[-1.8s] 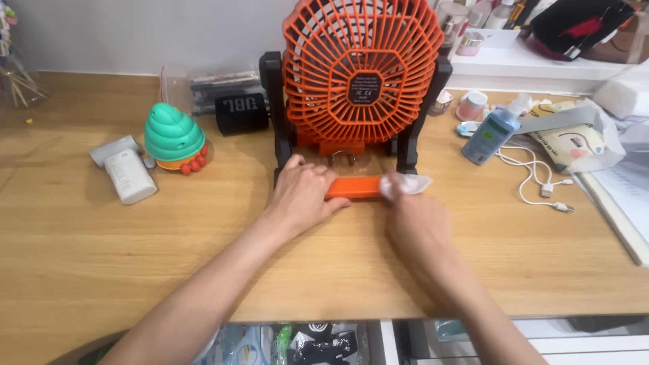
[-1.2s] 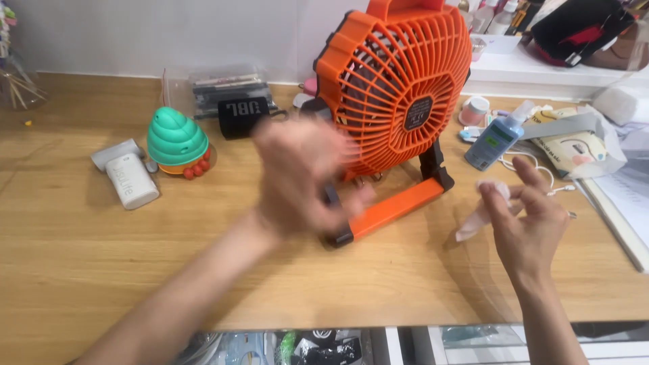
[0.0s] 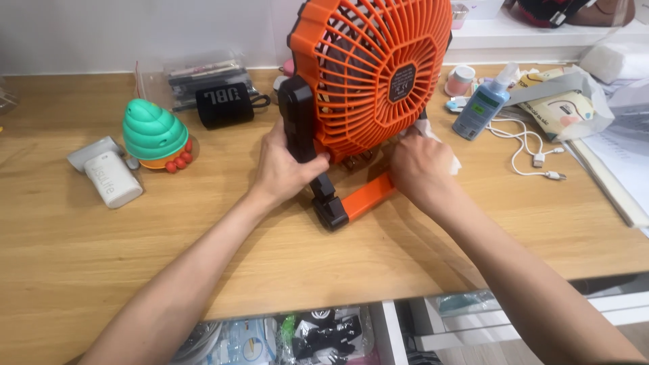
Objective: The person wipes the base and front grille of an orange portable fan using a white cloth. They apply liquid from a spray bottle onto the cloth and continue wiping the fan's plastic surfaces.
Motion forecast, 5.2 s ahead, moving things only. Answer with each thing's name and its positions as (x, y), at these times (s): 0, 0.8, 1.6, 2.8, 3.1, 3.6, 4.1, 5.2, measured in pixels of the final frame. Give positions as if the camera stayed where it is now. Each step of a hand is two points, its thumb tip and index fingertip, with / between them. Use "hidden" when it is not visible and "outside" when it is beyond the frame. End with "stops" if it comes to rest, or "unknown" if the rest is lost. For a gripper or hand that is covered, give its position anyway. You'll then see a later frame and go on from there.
orange portable fan: (370, 89) (368, 88) (367, 91) (364, 90) (364, 92) (361, 91) (352, 87) (360, 97)
white cloth: (434, 142) (434, 136) (432, 135) (442, 132) (435, 142) (441, 135) (444, 141) (338, 141)
left hand: (326, 154)/(306, 132) (325, 156)/(305, 133) (327, 156)/(305, 134) (320, 157)/(304, 135) (322, 157)/(302, 134) (322, 157)/(302, 136) (306, 130)/(286, 97) (303, 133)/(287, 96)
right hand: (397, 145)/(401, 149) (396, 144)/(401, 151) (412, 165)/(415, 139) (416, 152)/(420, 124) (413, 157)/(420, 143) (409, 169)/(416, 158) (433, 165)/(429, 151) (320, 155)/(323, 147)

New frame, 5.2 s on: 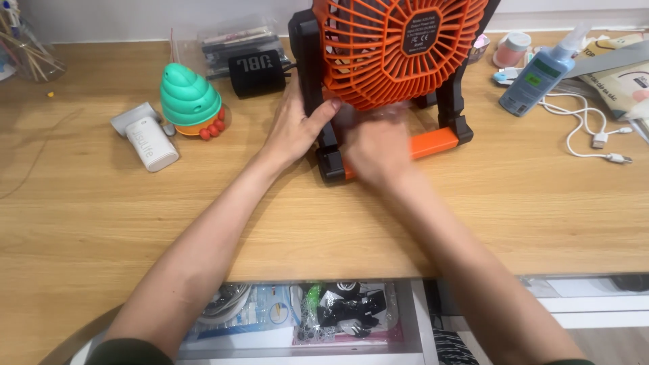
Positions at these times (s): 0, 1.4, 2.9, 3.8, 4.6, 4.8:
orange portable fan: (398, 61) (390, 61) (390, 47) (396, 42) stops
white cloth: (370, 112) (406, 114) (323, 111) hidden (326, 115) (347, 116)
left hand: (335, 99)/(320, 61) (333, 99)/(315, 58) (334, 123)/(311, 80) (331, 123)/(310, 75) (332, 121)/(313, 78) (331, 121)/(313, 80)
right hand: (350, 125)/(353, 118) (416, 118)/(409, 136) (334, 129)/(334, 131) (343, 136)/(348, 144) (334, 129)/(339, 142) (325, 111)/(327, 112)

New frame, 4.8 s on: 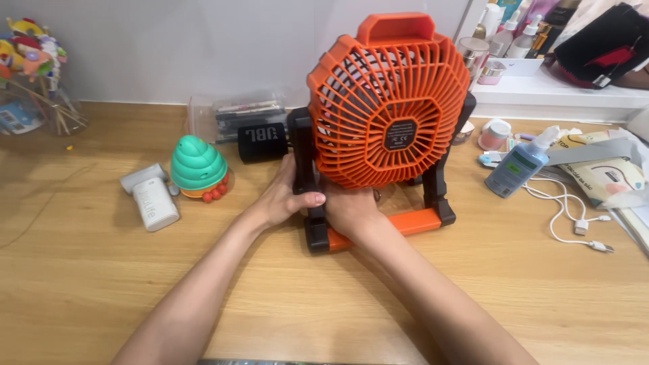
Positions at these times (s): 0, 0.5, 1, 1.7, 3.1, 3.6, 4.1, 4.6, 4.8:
white cloth: (342, 191) (406, 206) (428, 211) (415, 232) (439, 167) (409, 148) (409, 178) (414, 168) (417, 162)
left hand: (327, 198)/(314, 156) (320, 197)/(313, 147) (292, 168)/(269, 119) (397, 219)/(379, 214) (350, 180)/(277, 102) (336, 176)/(313, 126) (328, 180)/(320, 137) (328, 178)/(320, 138) (324, 177)/(319, 139)
right hand: (323, 185)/(324, 185) (416, 224)/(393, 206) (420, 234)/(422, 193) (424, 260)/(415, 266) (437, 126)/(428, 114) (416, 102)/(399, 76) (414, 118)/(402, 75) (410, 100)/(404, 64) (417, 93)/(402, 65)

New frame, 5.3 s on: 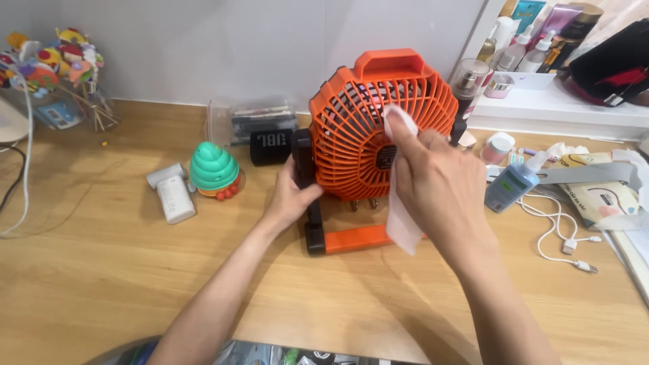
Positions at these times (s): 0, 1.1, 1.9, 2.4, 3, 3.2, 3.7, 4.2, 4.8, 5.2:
white cloth: (401, 198) (393, 204) (398, 184) (402, 177) (393, 198) (399, 179) (399, 199) (391, 207) (404, 180) (405, 173)
left hand: (323, 183)/(316, 147) (322, 182)/(319, 153) (320, 184)/(317, 150) (389, 119)/(341, 36) (387, 124)/(358, 62) stops
right hand: (406, 142)/(391, 106) (401, 151)/(394, 103) (410, 133)/(402, 81) (415, 128)/(414, 71) (409, 152)/(420, 97) (418, 133)/(420, 73) (417, 150)/(420, 90) (414, 154)/(431, 96) (427, 134)/(439, 71) (435, 126)/(446, 69)

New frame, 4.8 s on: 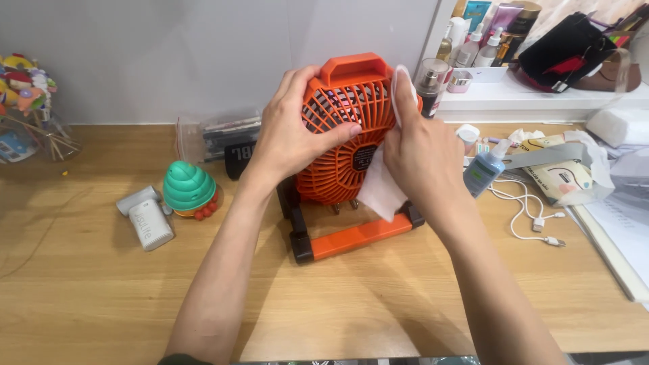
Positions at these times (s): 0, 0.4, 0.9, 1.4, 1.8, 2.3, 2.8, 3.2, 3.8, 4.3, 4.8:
white cloth: (381, 180) (382, 174) (385, 195) (375, 210) (376, 204) (393, 181) (426, 205) (463, 177) (449, 173) (440, 166) (426, 189)
right hand: (398, 134)/(402, 74) (404, 126)/(408, 71) (398, 147)/(399, 91) (392, 160)/(400, 106) (394, 158)/(405, 105) (408, 137)/(412, 86) (429, 148)/(420, 114) (452, 142)/(427, 110) (440, 140)/(414, 119) (437, 139)/(412, 120) (436, 155)/(412, 138)

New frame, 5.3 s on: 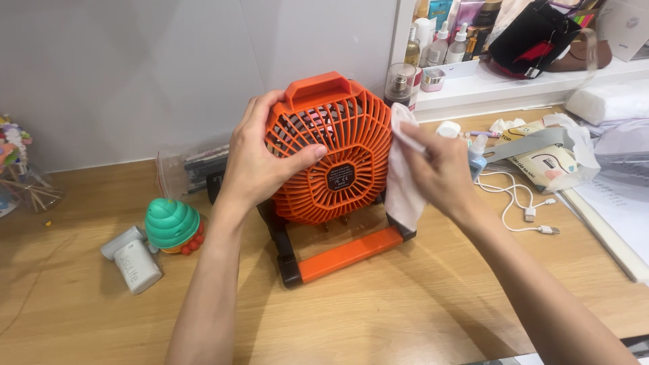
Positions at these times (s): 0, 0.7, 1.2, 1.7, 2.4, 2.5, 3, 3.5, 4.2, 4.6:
white cloth: (404, 172) (409, 179) (415, 172) (411, 184) (399, 188) (395, 190) (405, 184) (396, 195) (403, 188) (404, 205)
right hand: (405, 147)/(394, 130) (417, 158)/(398, 142) (419, 150)/(394, 142) (418, 166)/(398, 151) (411, 166)/(388, 157) (401, 174)/(378, 165) (410, 167)/(389, 162) (404, 177)/(382, 170) (412, 166)/(394, 154) (413, 178)/(398, 162)

